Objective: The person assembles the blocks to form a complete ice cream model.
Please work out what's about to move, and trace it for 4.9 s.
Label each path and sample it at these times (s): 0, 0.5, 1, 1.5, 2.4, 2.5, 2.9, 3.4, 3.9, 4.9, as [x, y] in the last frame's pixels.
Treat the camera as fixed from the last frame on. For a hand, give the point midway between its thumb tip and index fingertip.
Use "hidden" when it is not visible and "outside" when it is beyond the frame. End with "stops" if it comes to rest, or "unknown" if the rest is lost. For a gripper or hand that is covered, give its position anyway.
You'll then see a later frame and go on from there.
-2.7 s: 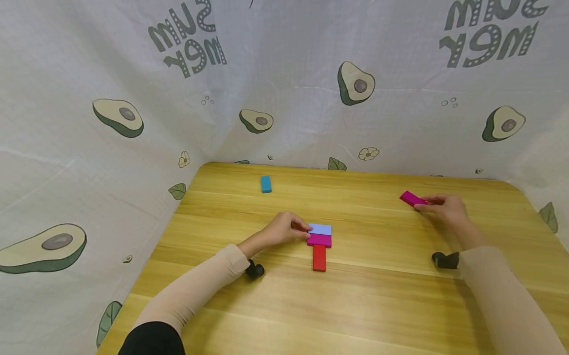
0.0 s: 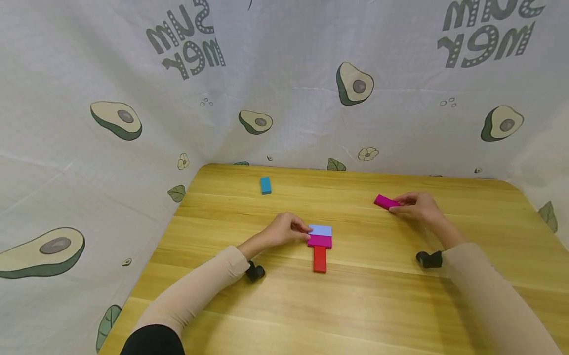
magenta rectangular block: [387, 203] [382, 204] [376, 205] [368, 207] [357, 210] [356, 210] [352, 212] [343, 214] [337, 215] [328, 218]
right hand: [404, 206] [400, 207] [393, 207] [385, 208] [373, 213] [372, 213] [368, 214] [360, 215] [354, 216] [345, 218]

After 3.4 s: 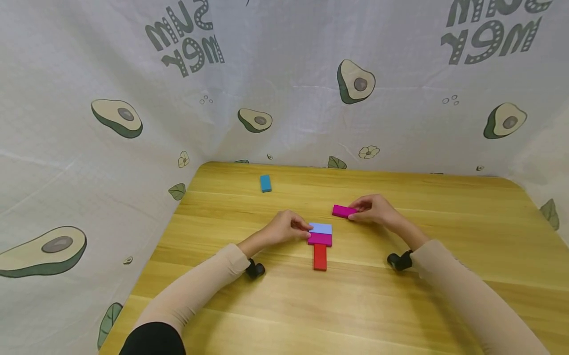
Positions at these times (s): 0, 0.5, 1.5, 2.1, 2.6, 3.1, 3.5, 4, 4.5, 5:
magenta rectangular block: [344, 212] [338, 213] [329, 216] [324, 217] stops
right hand: [361, 214] [355, 215] [346, 217] [339, 218] stops

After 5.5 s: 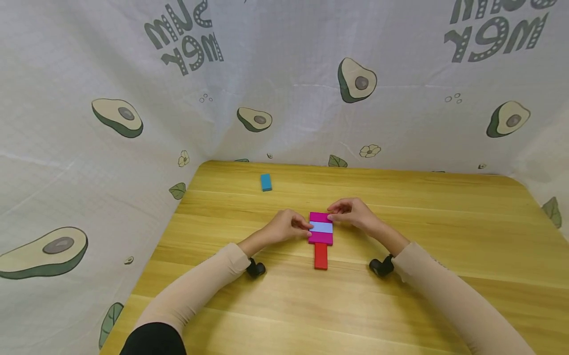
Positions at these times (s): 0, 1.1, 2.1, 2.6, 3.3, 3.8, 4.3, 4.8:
left hand: [323, 234] [323, 233] [316, 210] [302, 191] [281, 176] [272, 172] stops

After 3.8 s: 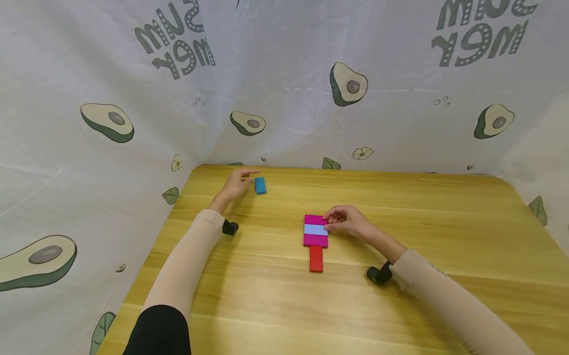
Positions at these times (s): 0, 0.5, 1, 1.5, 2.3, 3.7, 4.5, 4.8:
teal blue rectangular block: [260, 185] [260, 185] [260, 185] [261, 186] [265, 187] [271, 189] stops
left hand: [265, 175] [263, 178] [265, 179] [266, 180] [269, 183] [275, 185] stops

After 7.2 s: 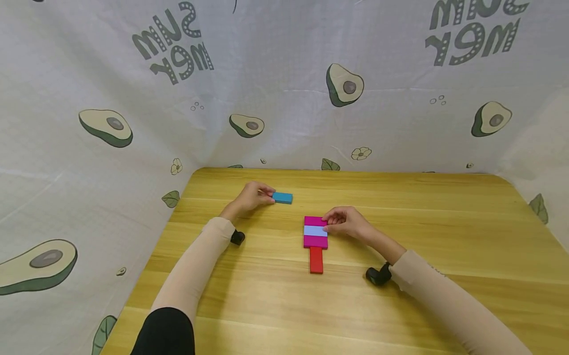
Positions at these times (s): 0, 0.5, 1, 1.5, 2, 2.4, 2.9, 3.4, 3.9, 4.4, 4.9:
teal blue rectangular block: [283, 198] [286, 200] [291, 204] [294, 206] [297, 208] [300, 209] [301, 211] [303, 211] [306, 212] stops
left hand: [285, 197] [288, 199] [293, 203] [296, 205] [299, 207] [301, 209] [303, 211] [305, 211] [308, 212] stops

